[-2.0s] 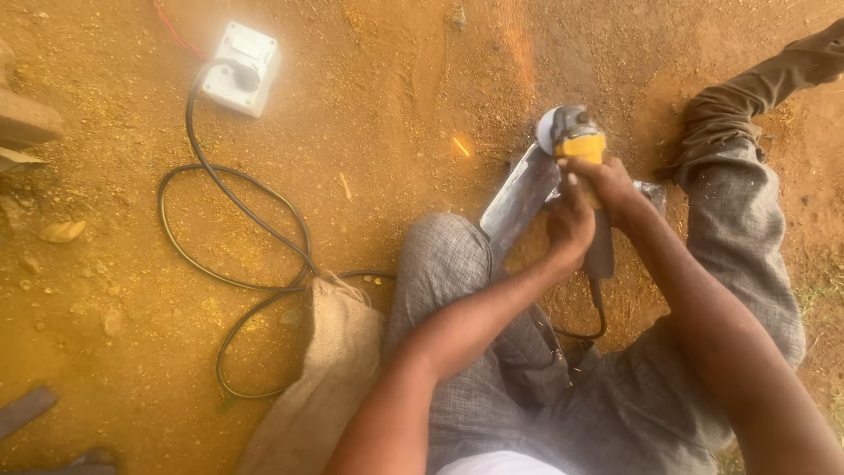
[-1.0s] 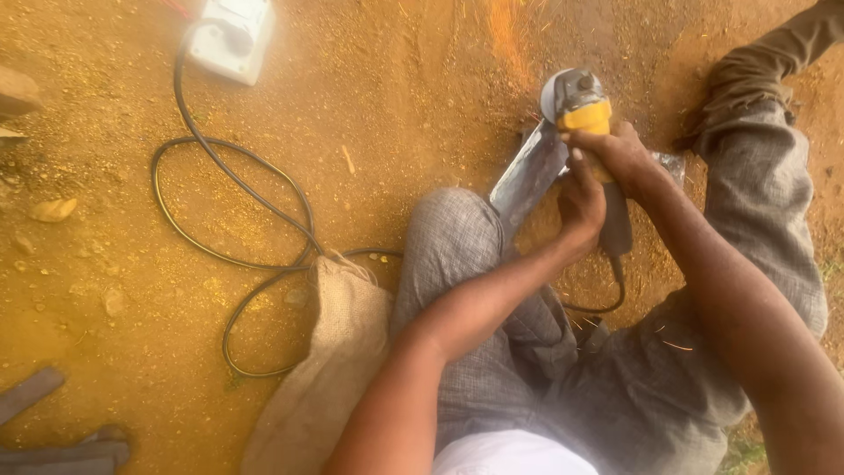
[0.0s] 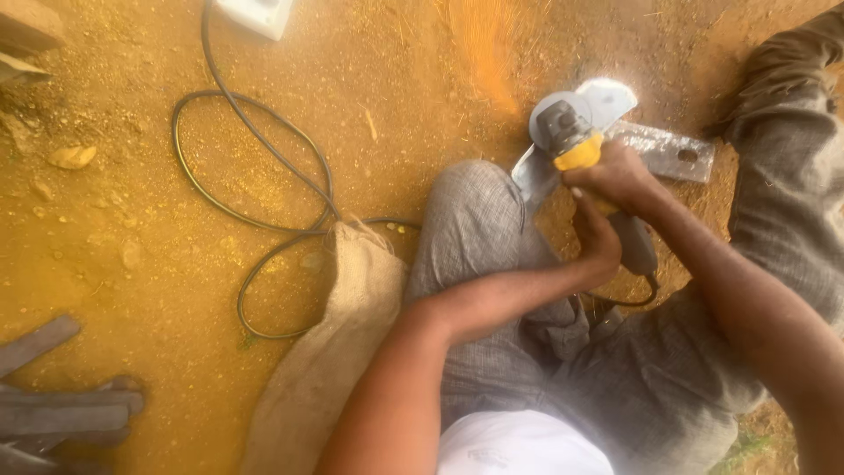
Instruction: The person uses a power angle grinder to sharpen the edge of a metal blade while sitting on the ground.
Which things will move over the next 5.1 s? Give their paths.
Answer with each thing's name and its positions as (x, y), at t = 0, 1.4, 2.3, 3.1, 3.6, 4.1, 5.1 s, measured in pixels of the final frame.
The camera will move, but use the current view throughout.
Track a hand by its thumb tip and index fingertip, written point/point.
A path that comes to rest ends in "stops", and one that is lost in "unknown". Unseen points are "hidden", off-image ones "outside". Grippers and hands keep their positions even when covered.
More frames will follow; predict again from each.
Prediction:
yellow and black angle grinder: (593, 175) (609, 147) (610, 166) (617, 160) (622, 160) (646, 160) (645, 165)
left hand: (577, 189)/(606, 190) (586, 177)/(603, 190) (600, 177)/(604, 179) (603, 167)/(614, 181) (612, 165)/(611, 173) (637, 172)/(632, 178) (646, 178)/(643, 198)
right hand: (574, 181)/(582, 172) (583, 148)/(586, 146) (588, 163)/(593, 153) (595, 158)/(597, 143) (603, 154)/(603, 144) (626, 149)/(622, 146) (629, 151)/(627, 147)

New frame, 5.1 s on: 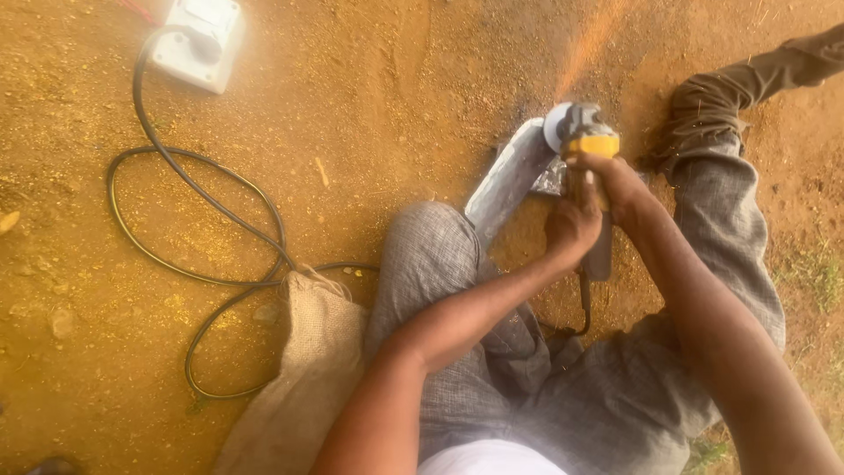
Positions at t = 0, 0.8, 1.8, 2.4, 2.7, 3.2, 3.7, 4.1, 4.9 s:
yellow and black angle grinder: (592, 178) (611, 218) (647, 273) (642, 260) (632, 254) (613, 264) (613, 263) (607, 260) (539, 277)
broad steel cleaver blade: (509, 182) (509, 182) (493, 184) (499, 142) (495, 138) (495, 154) (498, 155) (500, 157) (802, 428)
left hand: (593, 191)/(591, 209) (596, 238)/(599, 230) (452, 212)/(438, 206) (444, 196)/(428, 190) (442, 196)/(427, 184) (439, 194)/(426, 187) (439, 197)/(425, 187) (438, 197)/(423, 189) (743, 283)/(734, 257)
right hand: (576, 166)/(575, 161) (611, 198)/(598, 194) (661, 262)/(648, 239) (655, 242)/(638, 225) (645, 240)/(625, 223) (628, 244)/(613, 232) (628, 244)/(611, 230) (619, 243)/(603, 227) (571, 240)/(556, 233)

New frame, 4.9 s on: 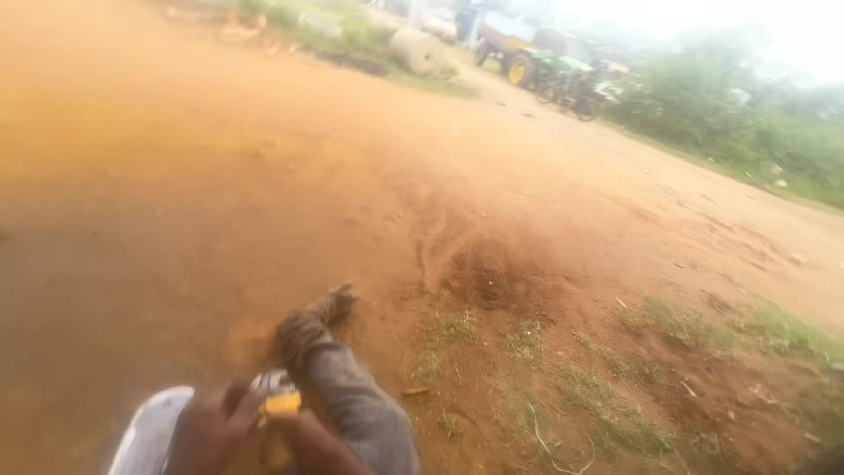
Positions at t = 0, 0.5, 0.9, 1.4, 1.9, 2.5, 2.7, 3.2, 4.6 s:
yellow and black angle grinder: (282, 422) (297, 406) (299, 377) (304, 369) (309, 315) (301, 377) (300, 380) (301, 381) (305, 368)
broad steel cleaver blade: (145, 442) (145, 442) (145, 442) (145, 442) (145, 442) (187, 367) (185, 368) (186, 373) (202, 348)
left hand: (306, 330)/(310, 317) (510, 231)/(487, 232) (271, 333)/(267, 340) (154, 422)/(133, 434) (112, 374)/(144, 375) (181, 439)/(155, 454) (184, 444)/(157, 448) (177, 452)/(160, 467) (187, 433)/(163, 438)
right hand: (279, 377)/(272, 380) (287, 364)/(287, 371) (284, 358)/(281, 356) (288, 351)/(289, 349) (293, 319)/(289, 322) (284, 360)/(286, 357) (285, 361)/(287, 355) (285, 364)/(289, 358) (292, 348)/(291, 345)

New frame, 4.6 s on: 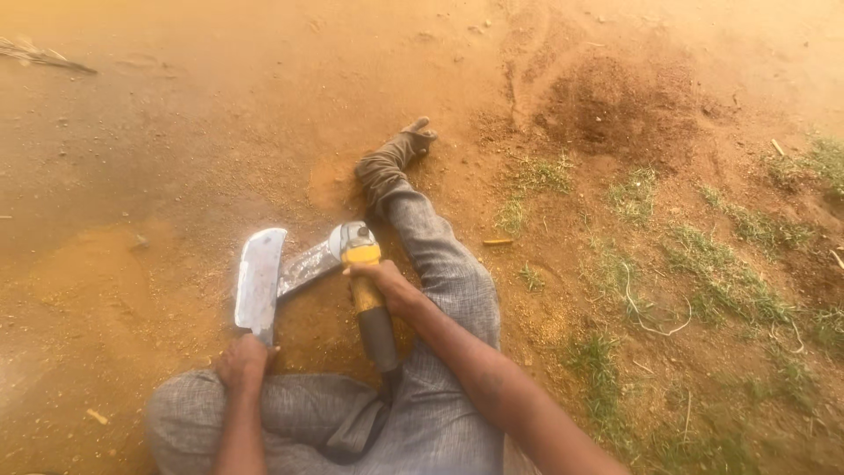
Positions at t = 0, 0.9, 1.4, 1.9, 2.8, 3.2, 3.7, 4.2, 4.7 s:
yellow and black angle grinder: (367, 290) (369, 286) (368, 297) (361, 281) (366, 300) (366, 298) (368, 297) (361, 332) (369, 307)
broad steel cleaver blade: (259, 288) (258, 303) (258, 312) (251, 294) (255, 311) (256, 310) (259, 309) (248, 340) (260, 320)
left hand: (276, 349)/(258, 353) (335, 154)/(269, 148) (264, 346)/(241, 351) (277, 346)/(250, 349) (276, 360)/(265, 368) (278, 359)/(265, 369) (274, 354)/(267, 367) (271, 370)/(254, 364) (271, 368)/(260, 364)
right hand: (349, 273)/(349, 269) (353, 267)/(350, 266) (351, 280)/(352, 277) (346, 270)/(346, 274) (347, 286)/(351, 278) (347, 286)/(352, 277) (349, 285)/(353, 277) (349, 306)/(349, 299) (351, 290)/(353, 288)

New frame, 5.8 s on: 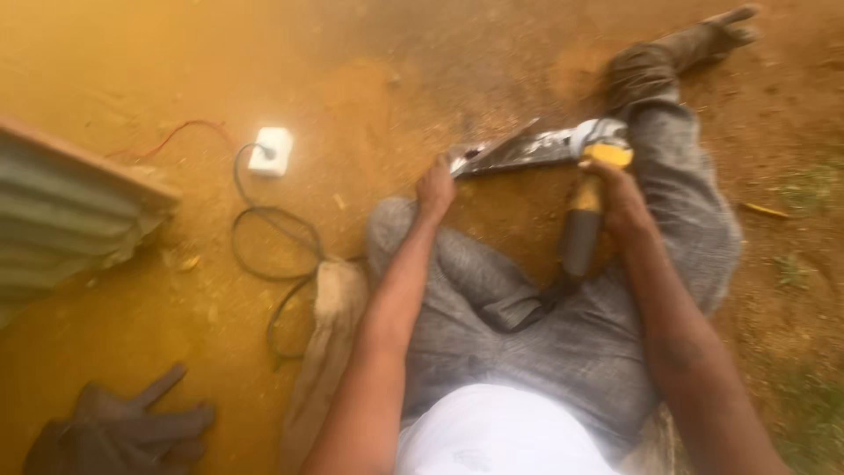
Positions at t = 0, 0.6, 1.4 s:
yellow and black angle grinder: (591, 189) (604, 180) (606, 167)
broad steel cleaver blade: (491, 148) (516, 144) (525, 147)
left hand: (444, 170)/(441, 160) (454, 176)/(452, 168) (465, 174)/(463, 179)
right hand: (585, 166)/(582, 166) (593, 162)/(601, 161) (587, 161)/(594, 153)

